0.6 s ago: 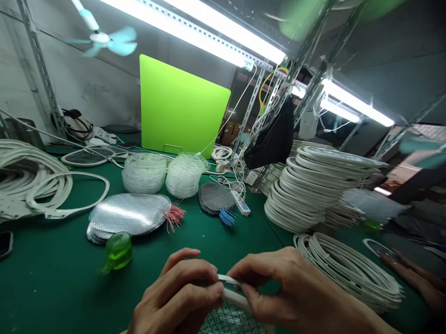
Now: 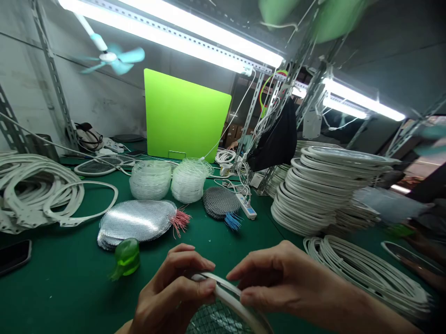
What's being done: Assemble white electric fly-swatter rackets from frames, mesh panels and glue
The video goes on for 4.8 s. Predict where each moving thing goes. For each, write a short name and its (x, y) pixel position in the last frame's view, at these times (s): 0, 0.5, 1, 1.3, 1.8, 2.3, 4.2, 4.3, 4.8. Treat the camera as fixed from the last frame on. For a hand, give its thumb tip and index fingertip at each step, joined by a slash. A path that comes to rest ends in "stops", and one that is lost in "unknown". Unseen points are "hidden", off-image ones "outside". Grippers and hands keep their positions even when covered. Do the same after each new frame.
white racket frame half with clear plastic lattice: (226, 308) (230, 333) outside outside outside (218, 312) (203, 291) (209, 288) (236, 301)
white racket frame half with metal mesh: (222, 314) outside outside outside outside (214, 317) (201, 297) (207, 295) (244, 301)
left hand: (203, 286)/(211, 291) (207, 321)/(214, 307) (198, 333)/outside (199, 324)/outside (207, 314)/(215, 322) (209, 292)/(217, 296) (198, 281)/(203, 278) (197, 276)/(204, 272) (230, 270)/(230, 238)
right hand: (243, 308)/(227, 289) outside/(230, 331) outside outside (252, 324)/(244, 329) (245, 292)/(225, 287) (242, 285)/(218, 286) (237, 283)/(219, 283) (230, 255)/(217, 240)

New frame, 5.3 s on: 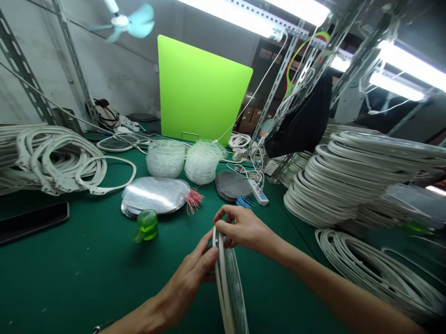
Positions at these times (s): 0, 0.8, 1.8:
white racket frame half with clear plastic lattice: (226, 283) (201, 296) (209, 291)
white racket frame half with metal mesh: (233, 283) (204, 298) (204, 298)
left hand: (215, 244)/(221, 226) (198, 308)/(202, 282) outside
right hand: (215, 224)/(214, 225) (240, 329)/(240, 318) outside/(213, 332)

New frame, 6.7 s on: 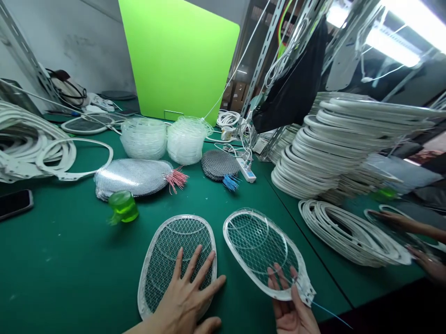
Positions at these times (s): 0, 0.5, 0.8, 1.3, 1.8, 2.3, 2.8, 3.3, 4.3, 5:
white racket frame half with clear plastic lattice: (266, 255) (246, 262) (233, 267) (230, 267) (231, 268) (231, 265) (233, 265) (233, 268) stops
white racket frame half with metal mesh: (178, 269) (143, 266) stops
left hand: (224, 324)/(232, 273) (208, 239)/(208, 232) (213, 223)/(214, 218) (212, 220)/(214, 219) (214, 220)/(214, 218) (215, 217)/(215, 218) (223, 206)/(221, 214) (225, 225)/(223, 221) (228, 228)/(223, 218) (224, 227)/(222, 220)

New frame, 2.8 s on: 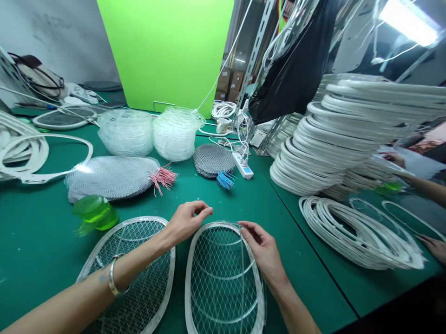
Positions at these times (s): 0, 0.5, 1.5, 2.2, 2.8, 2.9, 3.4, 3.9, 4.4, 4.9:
white racket frame half with clear plastic lattice: (224, 279) (225, 281) (224, 280) (223, 283) (221, 284) (221, 285) (221, 286) (221, 282) (220, 277) (220, 270)
left hand: (213, 209)/(212, 218) (217, 230)/(215, 225) (220, 233)/(215, 222) (216, 232)/(214, 224) (216, 220)/(217, 220) (215, 226)/(216, 225) (210, 224)/(210, 226) (210, 225)/(209, 226) (208, 223)/(208, 227) (202, 232)/(208, 229)
right hand: (242, 227)/(238, 225) (241, 227)/(238, 224) (243, 224)/(240, 223) (240, 224)/(238, 224) (235, 225)/(232, 223) (241, 222)/(235, 218) (236, 274)/(238, 240) (222, 223)/(219, 222) (221, 222)/(220, 224) (221, 221)/(221, 225)

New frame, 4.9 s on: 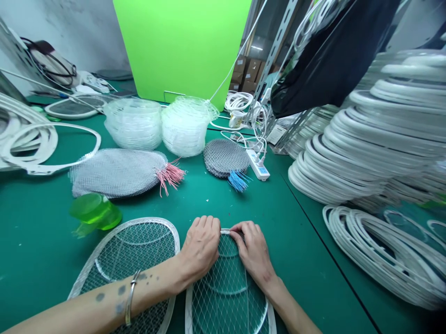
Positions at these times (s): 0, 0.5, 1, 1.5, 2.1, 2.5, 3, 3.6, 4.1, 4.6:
white racket frame half with clear plastic lattice: (229, 288) (228, 282) (225, 277) (226, 274) (225, 277) (223, 281) (223, 277) (223, 276) (223, 273) (224, 270)
left hand: (210, 241)/(216, 237) (213, 235)/(218, 234) (213, 234)/(218, 233) (213, 235)/(219, 233) (220, 232)/(218, 230) (222, 231)/(222, 231) (213, 239)/(220, 232) (215, 231)/(218, 231) (215, 231)/(218, 231) (219, 230)/(219, 229)

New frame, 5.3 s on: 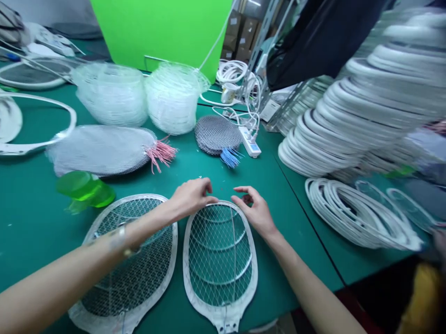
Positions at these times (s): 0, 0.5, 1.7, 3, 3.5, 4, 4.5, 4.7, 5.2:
left hand: (216, 202)/(211, 197) (203, 230)/(211, 207) (147, 258)/(141, 224) (136, 229)/(148, 209) (131, 243)/(134, 214) (129, 244)/(134, 216) (134, 237)/(140, 213) (139, 237)/(141, 211) (137, 241)/(155, 217)
right hand: (234, 201)/(233, 195) (243, 257)/(242, 230) unknown

